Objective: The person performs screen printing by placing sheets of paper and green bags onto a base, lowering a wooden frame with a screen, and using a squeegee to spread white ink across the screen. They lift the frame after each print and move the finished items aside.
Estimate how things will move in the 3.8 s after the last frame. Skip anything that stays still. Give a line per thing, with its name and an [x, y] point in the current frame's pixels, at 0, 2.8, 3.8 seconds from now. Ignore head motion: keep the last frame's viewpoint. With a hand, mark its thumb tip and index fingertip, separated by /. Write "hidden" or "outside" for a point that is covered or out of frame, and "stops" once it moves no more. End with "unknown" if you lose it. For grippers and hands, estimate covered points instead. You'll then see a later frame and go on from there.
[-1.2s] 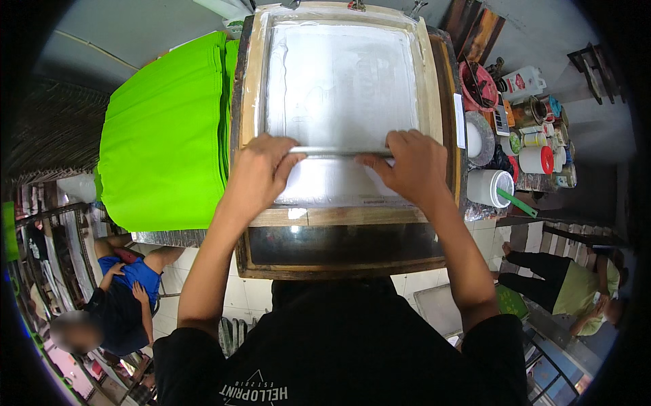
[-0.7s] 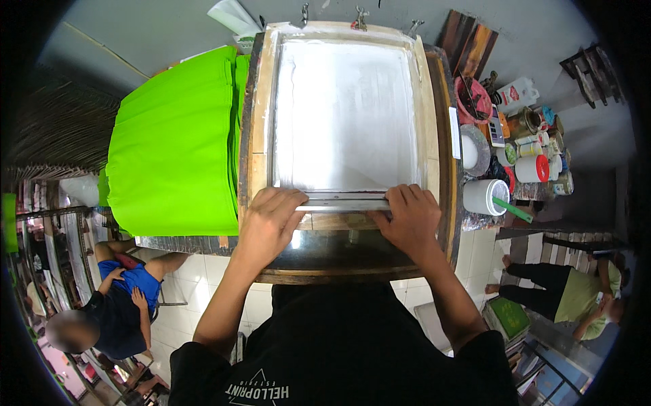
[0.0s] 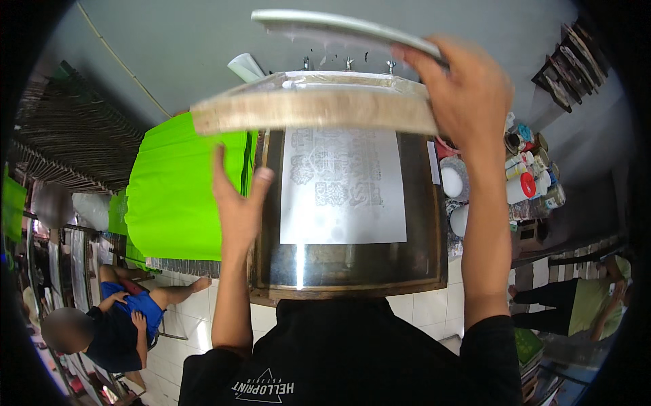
wooden screen frame: [325, 98] [356, 47] [330, 29]
green tote bag: [183, 191] [187, 194] [313, 208]
left hand: [273, 183]/[215, 156] [249, 255]/[232, 248] [407, 266]/[409, 242]
right hand: [408, 57]/[421, 46] outside outside

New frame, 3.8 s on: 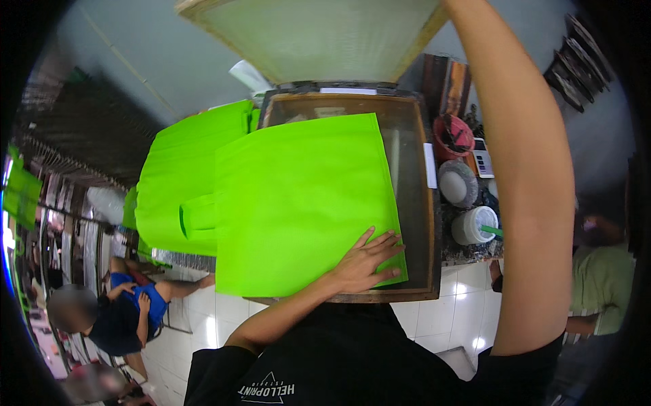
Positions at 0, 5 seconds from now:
green tote bag: [305, 208] [325, 181]
left hand: [397, 273]/[402, 248] [417, 144]/[384, 102]

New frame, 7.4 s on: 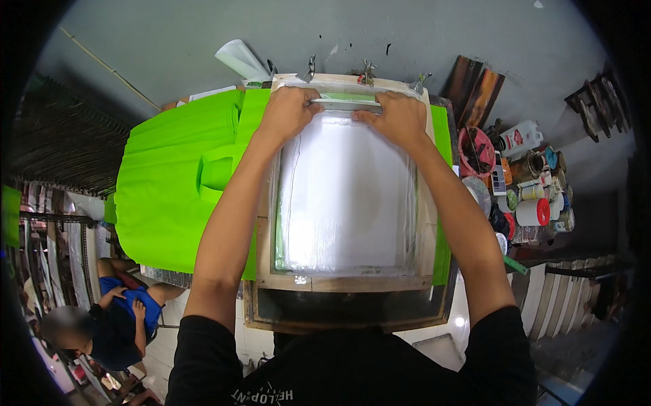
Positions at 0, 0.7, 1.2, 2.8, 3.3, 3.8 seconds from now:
metal squeegee: [345, 103] [343, 200] [342, 269] hidden hidden hidden
wooden screen frame: [346, 183] [346, 183] [346, 183] hidden hidden [393, 13]
green tote bag: [249, 183] [249, 183] [249, 183] [185, 215] [140, 261] [140, 261]
green tote bag: [161, 188] [161, 188] [161, 188] [161, 188] [161, 188] [175, 195]
left hand: [321, 109]/[316, 96] [314, 204]/[308, 195] [304, 283]/[309, 266] [93, 224]/[81, 219] [244, 271]/[232, 249] [226, 224]/[219, 212]
right hand: [356, 118]/[379, 104] [355, 211]/[386, 199] [368, 276]/[378, 266] unknown

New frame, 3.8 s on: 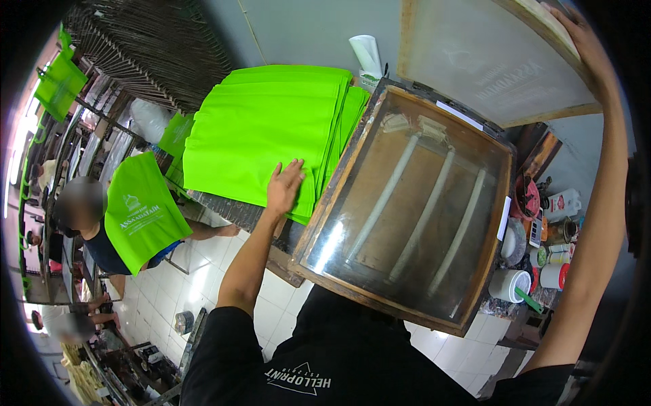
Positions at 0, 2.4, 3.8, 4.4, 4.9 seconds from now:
metal squeegee: hidden hidden [420, 228] [425, 168] [442, 104]
wooden screen frame: [493, 61] [479, 54] [433, 174] stops
green tote bag: [264, 134] [396, 185] [333, 156] stops
left hand: [302, 176]/[299, 165] [500, 185]/[487, 135] [386, 260]/[378, 273] [382, 265]/[375, 276] [375, 263]/[387, 270]
right hand: [544, 3]/[557, 14] [542, 4]/[548, 5] [438, 241]/[451, 241] [443, 182]/[454, 178] [458, 115]/[466, 109]

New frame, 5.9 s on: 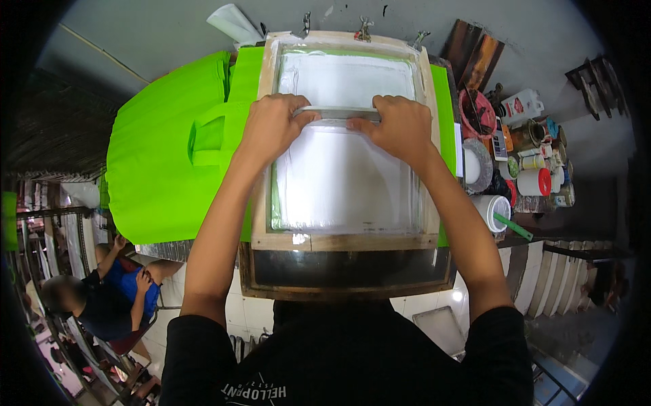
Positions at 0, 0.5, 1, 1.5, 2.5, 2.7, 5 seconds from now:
metal squeegee: [339, 115] [339, 224] [334, 226] outside hidden hidden hidden
wooden screen frame: [346, 140] [346, 140] [350, 141] [327, 15] outside outside hidden
green tote bag: [238, 127] [238, 127] [238, 127] [339, 142] [145, 199] [145, 199] hidden
green tote bag: [155, 157] [155, 157] [155, 157] [155, 157] [155, 157] [155, 157] [317, 148]
left hand: [318, 116]/[303, 107] [308, 231]/[301, 224] [294, 250]/[214, 219] [221, 166]/[209, 171] [244, 220]/[228, 189] [241, 207]/[231, 185] [439, 116]/[407, 63]
right hand: [353, 124]/[382, 116] [358, 229]/[379, 218] [384, 234]/[392, 221] outside unknown

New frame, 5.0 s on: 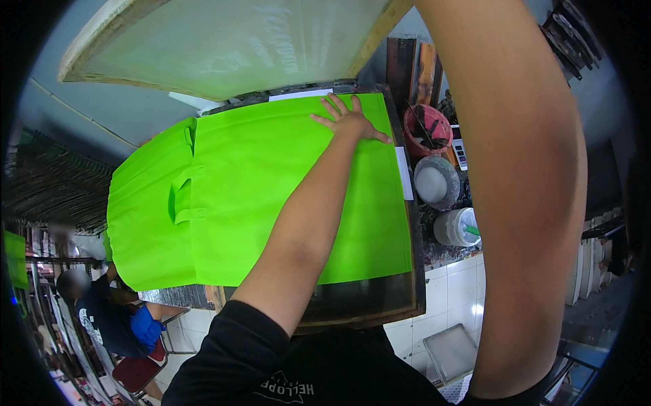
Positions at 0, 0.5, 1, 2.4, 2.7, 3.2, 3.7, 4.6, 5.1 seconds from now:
metal squeegee: hidden [228, 179] [282, 262] [278, 123] [274, 156] [284, 254] [278, 259] hidden hidden
wooden screen frame: hidden [253, 181] [288, 183] [292, 185] [292, 185] [292, 185] [285, 187] [291, 39] [285, 38]
green tote bag: [293, 193] [216, 200] [216, 200] [216, 200] [216, 200] [216, 200] [216, 200] [220, 209] [150, 236]
left hand: [389, 142]/[352, 97] [237, 267]/[254, 251] [291, 285]/[296, 294] [258, 130]/[255, 122] [256, 165]/[252, 157] [258, 259]/[256, 250] [257, 285]/[194, 254] [125, 229]/[127, 229] [227, 270]/[205, 245]

